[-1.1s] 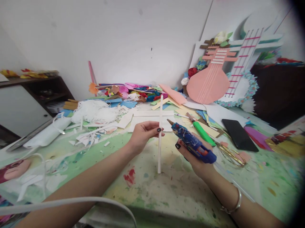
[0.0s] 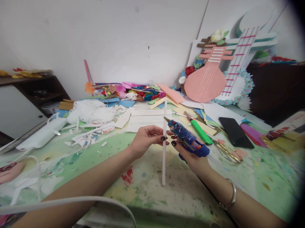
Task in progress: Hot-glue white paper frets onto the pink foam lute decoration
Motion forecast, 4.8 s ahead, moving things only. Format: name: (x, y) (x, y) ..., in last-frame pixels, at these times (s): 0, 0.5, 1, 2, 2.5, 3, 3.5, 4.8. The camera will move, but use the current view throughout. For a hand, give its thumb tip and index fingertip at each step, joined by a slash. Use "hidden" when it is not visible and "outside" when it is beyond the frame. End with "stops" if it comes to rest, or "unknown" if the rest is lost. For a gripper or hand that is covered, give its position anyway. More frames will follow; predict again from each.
blue hot glue gun: (188, 139) (187, 140) (188, 139) (187, 140) (182, 140) (181, 140) (180, 141) (184, 140)
long white paper strip: (164, 141) (164, 141) (164, 141) (163, 140) (158, 128) (158, 129) (158, 129) (163, 139)
left hand: (167, 138)/(166, 135) (167, 137)/(165, 135) (166, 138)/(166, 135) (165, 136)/(163, 133) (160, 128)/(156, 127) (160, 128)/(156, 127) (160, 128)/(156, 127) (166, 136)/(161, 135)
right hand: (174, 142)/(173, 137) (174, 143)/(174, 139) (175, 143)/(176, 141) (174, 144)/(173, 138) (173, 146)/(178, 146) (173, 146)/(177, 146) (173, 146)/(175, 146) (171, 145)/(169, 137)

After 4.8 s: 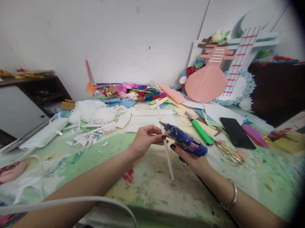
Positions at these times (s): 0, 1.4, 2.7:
blue hot glue gun: (185, 140) (187, 139) (208, 125)
left hand: (167, 136)/(161, 135) (169, 138)/(164, 136) (167, 141)/(168, 138)
right hand: (172, 145)/(170, 138) (173, 143)/(176, 143) (190, 129)/(188, 122)

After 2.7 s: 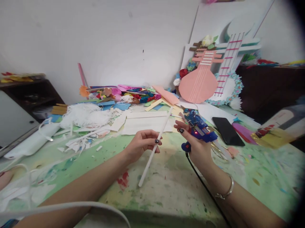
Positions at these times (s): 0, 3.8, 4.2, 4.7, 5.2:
blue hot glue gun: (198, 125) (219, 122) (213, 120) (212, 118) outside
long white paper strip: (157, 144) (181, 129) (173, 130) (165, 127) (160, 123)
left hand: (160, 142)/(161, 139) (190, 157)/(193, 144) (166, 133)/(163, 140) (154, 130)/(153, 136) (147, 130)/(154, 125)
right hand: (182, 130)/(180, 123) (194, 121)/(199, 121) (189, 123)/(192, 124) (197, 124)/(204, 125) outside

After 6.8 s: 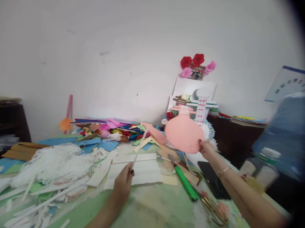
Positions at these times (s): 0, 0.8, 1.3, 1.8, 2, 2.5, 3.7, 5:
long white paper strip: (139, 149) (145, 161) (144, 174) (143, 173) (145, 170) stops
gold-handled scissors: (211, 206) (211, 206) (211, 206) (211, 206) (211, 206) (211, 206) (211, 206) (162, 181)
left hand: (130, 170)/(133, 163) (125, 182)/(131, 174) (130, 182)/(131, 180) (122, 189)/(125, 192) (125, 187)/(124, 192) (128, 186)/(128, 190) (128, 186)/(126, 189) (125, 187)/(124, 194)

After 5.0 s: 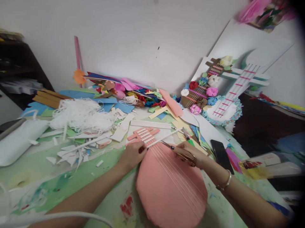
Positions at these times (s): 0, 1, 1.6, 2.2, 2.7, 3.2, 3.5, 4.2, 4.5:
long white paper strip: (163, 138) (161, 138) (160, 138) (161, 138) (161, 139) (162, 138) (162, 138) (174, 132) (188, 135)
gold-handled scissors: (180, 153) (172, 151) (173, 151) (172, 151) (174, 152) (173, 152) (173, 152) (184, 154) (191, 158)
left hand: (145, 149)/(144, 154) (145, 149)/(145, 153) (142, 150)/(142, 148) (145, 149)/(146, 152) (144, 150)/(146, 153) (144, 150)/(146, 153) (144, 150)/(146, 153) (168, 137)/(167, 139) (185, 142)/(181, 145)
right hand: (171, 147)/(177, 157) (164, 146)/(170, 155) (162, 148)/(171, 155) (162, 148)/(171, 156) (164, 147)/(172, 156) (163, 146)/(172, 156) (163, 147)/(172, 156) (176, 154)/(187, 160) (185, 158)/(192, 162)

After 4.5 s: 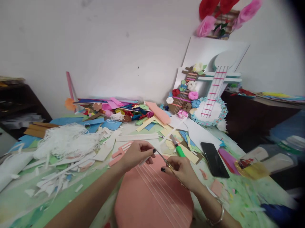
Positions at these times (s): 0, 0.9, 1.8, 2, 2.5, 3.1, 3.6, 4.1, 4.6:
long white paper strip: (161, 143) (166, 146) (168, 149) (168, 149) (167, 148) (165, 140) (165, 140) (165, 140) (166, 136)
short white paper strip: hidden hidden hidden hidden hidden (153, 164) (153, 163) (155, 145) (161, 152)
gold-handled scissors: (170, 167) (171, 164) (172, 165) (172, 165) (172, 165) (173, 165) (174, 166) (186, 154) (189, 152)
left hand: (157, 151)/(156, 154) (163, 151)/(160, 156) (165, 154)/(162, 159) (165, 154)/(162, 158) (165, 154)/(162, 158) (165, 155)/(162, 159) (164, 153)/(162, 157) (162, 143)/(159, 147) (168, 145)/(167, 144)
right hand: (161, 168)/(170, 171) (165, 166)/(170, 171) (164, 168)/(173, 172) (165, 168)/(173, 172) (165, 169)/(174, 172) (165, 169)/(177, 173) (166, 167)/(175, 171) (184, 147)/(187, 155) (184, 147)/(186, 155)

